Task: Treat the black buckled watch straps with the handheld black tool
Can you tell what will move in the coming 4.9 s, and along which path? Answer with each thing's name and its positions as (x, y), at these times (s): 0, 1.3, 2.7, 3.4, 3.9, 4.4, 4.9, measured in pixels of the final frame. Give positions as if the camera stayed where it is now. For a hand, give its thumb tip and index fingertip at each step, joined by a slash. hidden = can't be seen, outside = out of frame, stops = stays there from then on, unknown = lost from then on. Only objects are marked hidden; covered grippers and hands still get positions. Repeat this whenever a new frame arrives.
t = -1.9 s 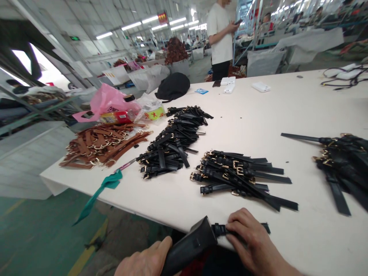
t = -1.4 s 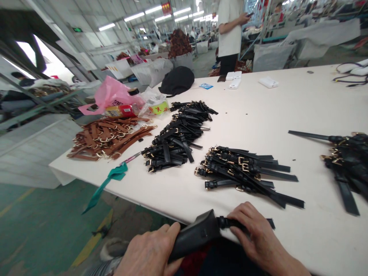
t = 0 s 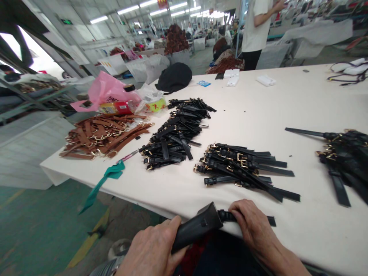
black handheld trimmer tool: (194, 228) (218, 235) hidden (199, 223) (195, 221) (202, 215) (190, 210)
left hand: (183, 246)/(181, 239) (192, 256)/(200, 238) unknown
right hand: (236, 213)/(232, 215) (249, 225)/(238, 215) (249, 223)/(238, 213) (247, 226)/(238, 215) (246, 226)/(237, 216) (245, 226)/(237, 214) (241, 223)/(237, 213)

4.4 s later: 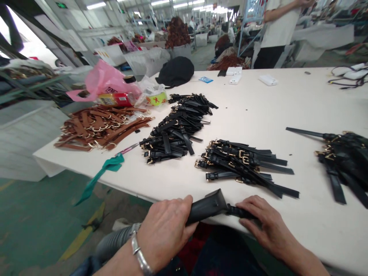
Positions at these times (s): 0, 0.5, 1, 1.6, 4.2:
black handheld trimmer tool: (204, 208) (191, 203) (203, 206) (188, 220) hidden
left hand: (193, 219)/(188, 213) (186, 217)/(178, 213) (196, 219)/(189, 215) (178, 238)/(174, 229) unknown
right hand: (245, 220)/(237, 208) (241, 217)/(237, 208) (241, 216)/(237, 206) (242, 218)/(236, 209) (236, 159)/(229, 143)

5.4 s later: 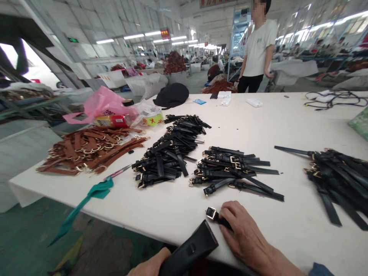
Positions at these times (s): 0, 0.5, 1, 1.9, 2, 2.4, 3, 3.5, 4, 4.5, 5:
black handheld trimmer tool: hidden hidden (187, 241) (200, 232) (207, 231) (205, 228) (202, 226) (198, 220) (210, 218) (214, 216) (210, 224)
black buckled strap: (227, 223) (234, 223) (234, 224) (237, 225) stops
right hand: (226, 226)/(219, 222) (227, 230)/(208, 218) (228, 229)/(215, 219) (237, 232)/(229, 222) (237, 232)/(230, 224) (239, 232)/(231, 223) (242, 231)/(231, 219) stops

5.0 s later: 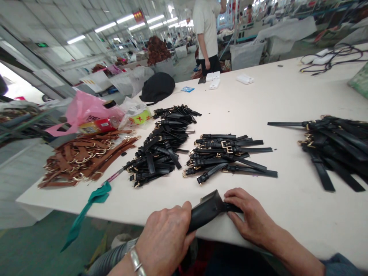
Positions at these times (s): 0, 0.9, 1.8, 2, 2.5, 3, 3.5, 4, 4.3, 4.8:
black handheld trimmer tool: (202, 212) (186, 213) (188, 214) (187, 214) (188, 215) (188, 215) (205, 214) (198, 217) (199, 210) (206, 208)
black buckled strap: (233, 208) (224, 207) (221, 207) (222, 207) (223, 208) (227, 209) (232, 211) (232, 210) stops
left hand: (190, 229)/(188, 220) (178, 229)/(173, 221) (178, 232)/(172, 226) (178, 231)/(172, 226) (179, 231)/(173, 225) (179, 233)/(173, 227) (193, 227)/(190, 222) (187, 235)/(185, 226) (190, 225)/(184, 217) (194, 226)/(190, 217)
right hand: (235, 214)/(224, 204) (225, 207)/(222, 211) (225, 210)/(222, 209) (229, 210)/(226, 212) (220, 209)/(224, 214) (230, 213)/(224, 208) (229, 213)/(224, 194) (229, 214)/(226, 197) (231, 214)/(227, 198) (231, 214)/(229, 204)

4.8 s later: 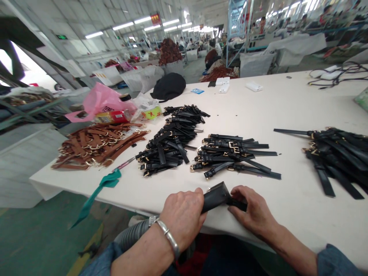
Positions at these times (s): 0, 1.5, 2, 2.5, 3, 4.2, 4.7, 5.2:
black handheld trimmer tool: (213, 198) (190, 200) (180, 208) (186, 218) (181, 217) (186, 241) (191, 218) (194, 216)
black buckled strap: (238, 204) (230, 200) (230, 200) (233, 209) stops
left hand: (201, 212)/(197, 204) (183, 213)/(175, 210) (173, 223)/(166, 221) (177, 236)/(172, 226) (172, 234)/(167, 226) (173, 262)/(171, 249) (179, 230)/(177, 225) (177, 230)/(179, 224)
right hand: (234, 207)/(233, 197) (232, 206)/(230, 201) (234, 201)/(226, 202) (225, 213)/(220, 207) (223, 210)/(222, 213) (218, 206)/(205, 203) (219, 212)/(211, 205) (220, 205)/(214, 206)

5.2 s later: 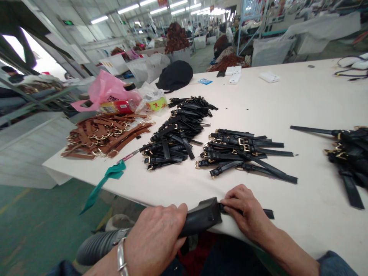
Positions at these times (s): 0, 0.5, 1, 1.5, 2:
black handheld trimmer tool: (199, 219) (194, 218) (192, 212) (195, 205) (211, 211)
left hand: (181, 232)/(184, 225) (180, 228)/(180, 224) (180, 222)/(176, 221) (186, 216)/(179, 212) (195, 224)/(191, 218)
right hand: (227, 207)/(221, 207) (230, 206)/(221, 206) (229, 205)/(221, 206) (230, 206)/(222, 204) (234, 204)/(226, 207)

